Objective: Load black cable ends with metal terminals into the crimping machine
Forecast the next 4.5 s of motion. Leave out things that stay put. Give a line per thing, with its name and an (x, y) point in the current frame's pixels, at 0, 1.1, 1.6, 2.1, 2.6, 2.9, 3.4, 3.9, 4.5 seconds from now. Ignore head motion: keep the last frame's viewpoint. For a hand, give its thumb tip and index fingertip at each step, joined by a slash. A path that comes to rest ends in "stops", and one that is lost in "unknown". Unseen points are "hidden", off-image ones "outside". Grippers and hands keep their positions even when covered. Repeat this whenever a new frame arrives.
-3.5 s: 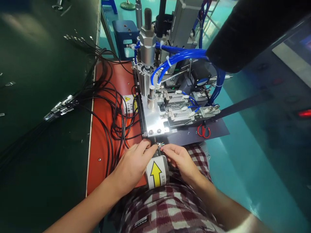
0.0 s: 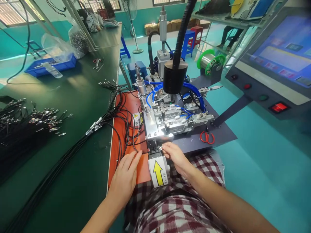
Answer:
black cable with metal terminal: (152, 151) (142, 143) hidden hidden hidden hidden hidden hidden hidden
black cable with metal terminal: hidden hidden (125, 145) (128, 146) (164, 168) (160, 167) (161, 161) (159, 151) (157, 151)
left hand: (134, 167)/(141, 154) (130, 155)/(137, 145) (129, 147)/(131, 152) (127, 149)/(131, 153) (119, 172)/(120, 183) (102, 169)/(97, 164) (157, 169)/(161, 165) (160, 151)/(161, 148) (158, 150)/(160, 147)
right hand: (161, 144)/(164, 149) (189, 157)/(188, 162) (155, 172)/(150, 175) (145, 173)/(133, 174) (186, 175)/(177, 178) (168, 167)/(163, 167) (165, 164)/(164, 165) (163, 149)/(162, 152) (158, 150)/(161, 157)

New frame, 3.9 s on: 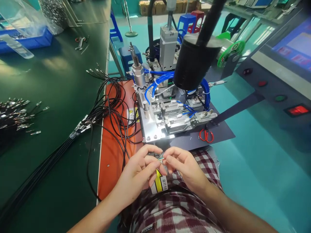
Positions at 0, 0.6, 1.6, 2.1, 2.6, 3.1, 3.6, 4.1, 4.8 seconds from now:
left hand: (162, 160)/(162, 154) (159, 158)/(161, 153) (160, 160)/(156, 166) (160, 161)/(156, 166) (156, 156)/(155, 162) (160, 164)/(156, 166) (158, 157)/(154, 162) stops
right hand: (165, 157)/(164, 159) (159, 159)/(162, 165) (161, 164)/(162, 169) (160, 149)/(162, 156) (157, 159)/(159, 163) (159, 160)/(162, 166) (160, 154)/(161, 158) (155, 158)/(158, 161) (157, 158)/(159, 162)

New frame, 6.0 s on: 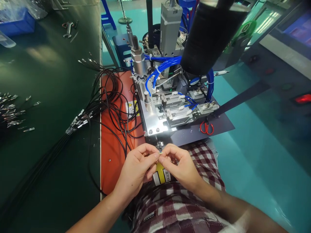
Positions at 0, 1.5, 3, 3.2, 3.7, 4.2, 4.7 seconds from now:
black cable with metal terminal: (160, 154) (159, 153) (159, 152) (159, 152) (161, 153) (163, 150) (162, 144)
left hand: (161, 152)/(158, 156) (161, 152)/(158, 156) (161, 152)/(157, 158) (161, 151)/(157, 157) (162, 153)/(158, 155) (158, 153)/(159, 153) (155, 150)/(160, 147)
right hand: (160, 157)/(162, 162) (160, 153)/(163, 156) (162, 152)/(163, 157) (161, 153)/(162, 155) (162, 152)/(164, 157) (166, 147)/(170, 152) (166, 141)/(169, 146)

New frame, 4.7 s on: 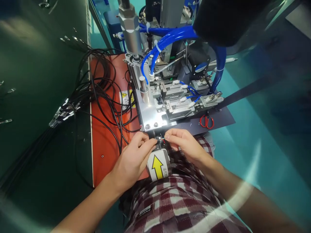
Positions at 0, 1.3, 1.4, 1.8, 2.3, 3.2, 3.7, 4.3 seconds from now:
right hand: (164, 137)/(167, 142) (163, 137)/(165, 140) (163, 137)/(165, 141) (163, 136)/(165, 141) (164, 137)/(164, 139) (159, 137)/(161, 140) (162, 136)/(163, 139) (162, 143)/(164, 146)

